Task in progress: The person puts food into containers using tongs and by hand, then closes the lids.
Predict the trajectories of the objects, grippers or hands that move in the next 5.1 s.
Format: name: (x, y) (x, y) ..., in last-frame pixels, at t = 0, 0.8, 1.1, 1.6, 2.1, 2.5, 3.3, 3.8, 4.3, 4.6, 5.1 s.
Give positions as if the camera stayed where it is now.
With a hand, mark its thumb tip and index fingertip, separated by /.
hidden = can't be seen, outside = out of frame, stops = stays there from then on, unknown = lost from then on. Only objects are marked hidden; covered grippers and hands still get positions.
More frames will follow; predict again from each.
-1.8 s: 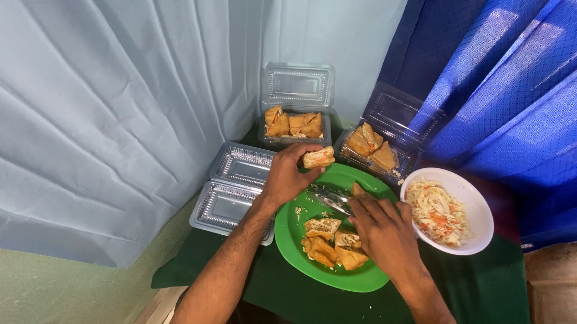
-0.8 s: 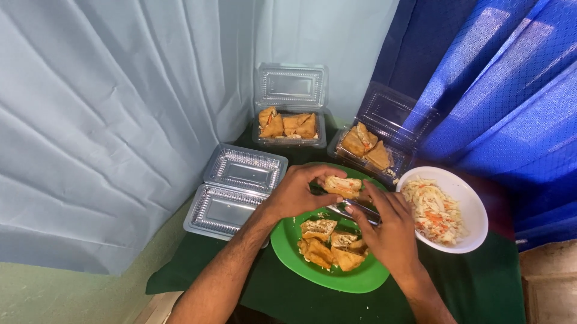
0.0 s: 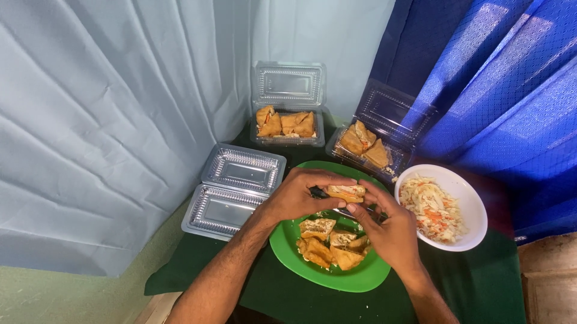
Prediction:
stuffed fried tofu piece: (345, 192) (348, 194) (348, 194) (348, 194) (348, 194) (347, 191) (353, 190) (355, 189) (383, 173) (408, 160) (400, 153)
left hand: (345, 204)/(355, 182) (344, 205)/(351, 193) (344, 205)/(351, 193) (345, 205)/(352, 193) (344, 204)/(351, 192) (345, 206)/(353, 175) (344, 204)/(349, 177) (343, 201)/(346, 178) (342, 193)/(344, 165) (341, 189)/(344, 168) (377, 166)/(386, 157)
right hand: (350, 210)/(362, 181) (350, 210)/(361, 181) (350, 210)/(361, 182) (351, 210)/(361, 182) (351, 210)/(360, 181) (352, 209)/(361, 183) (354, 205)/(363, 179) (357, 204)/(368, 176) (388, 189)/(398, 165) (414, 169)/(422, 149) (406, 161)/(404, 138)

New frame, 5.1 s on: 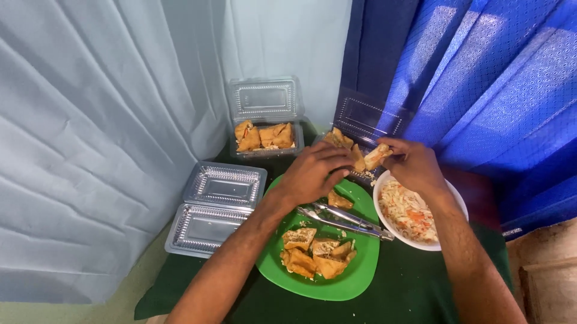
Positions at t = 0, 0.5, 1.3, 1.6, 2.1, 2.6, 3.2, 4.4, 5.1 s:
left hand: (351, 172)/(359, 162) (360, 176)/(364, 164) (352, 168)/(358, 167) (353, 166)/(358, 163) (357, 166)/(357, 158) (356, 167)/(357, 159) (356, 167)/(358, 158) (355, 167)/(355, 154) (320, 165)/(320, 155)
right hand: (382, 164)/(378, 141) (385, 162)/(382, 142) (380, 156)/(371, 143) (375, 151)/(364, 142) (373, 151)/(362, 143) (377, 149)/(367, 144) (370, 146)/(366, 146) (381, 142)/(380, 144) (404, 122)/(413, 105)

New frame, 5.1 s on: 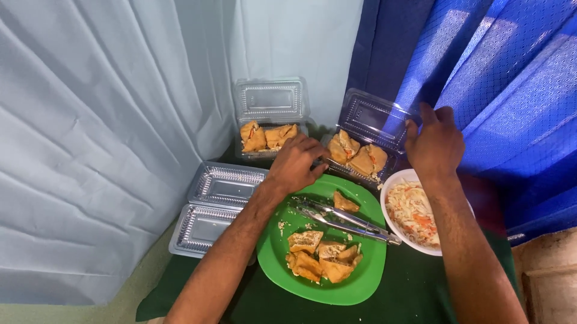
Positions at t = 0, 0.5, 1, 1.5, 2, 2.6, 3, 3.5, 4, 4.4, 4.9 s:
clear plastic clamshell container: (364, 144) (359, 152) (356, 156) (357, 156) (359, 157) (360, 155) (360, 154) (361, 154) (361, 154) (360, 153) (355, 153)
left hand: (326, 167)/(327, 157) (327, 165)/(324, 159) (331, 165)/(328, 139) (333, 168)/(337, 148) (334, 169)/(336, 150) (340, 168)/(337, 149) (344, 168)/(338, 147) (346, 168)/(338, 145) (344, 169)/(339, 147) (336, 169)/(336, 158) (324, 167)/(326, 147)
right hand: (411, 125)/(421, 109) (388, 152)/(387, 149) (386, 174)/(382, 171) (379, 184)/(378, 181) (377, 185)/(381, 180) (374, 185)/(384, 170) (388, 166)/(389, 159) (386, 168)/(390, 159) (382, 167)/(383, 155) (375, 174)/(373, 171) (367, 183)/(361, 166)

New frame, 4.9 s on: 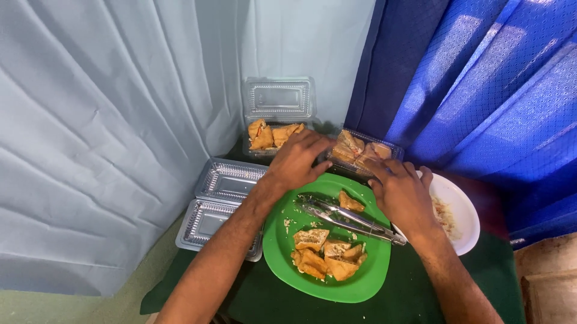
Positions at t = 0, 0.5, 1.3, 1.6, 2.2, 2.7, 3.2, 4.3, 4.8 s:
clear plastic clamshell container: (279, 124) (281, 124) (283, 128) (283, 135) stops
left hand: (332, 166)/(335, 146) (265, 100)/(253, 77) (268, 99)/(266, 87) (272, 113)/(272, 113) (278, 155)/(278, 149) (258, 157)/(270, 129) (270, 164)/(275, 148) (286, 171)/(285, 152) (279, 168)/(283, 153)
right hand: (374, 184)/(368, 166) (374, 184)/(369, 170) (373, 184)/(371, 169) (373, 184)/(370, 169) (372, 186)/(369, 168) (371, 185)/(369, 169) (371, 187)/(368, 170) (362, 191)/(360, 172) (361, 190)/(360, 168)

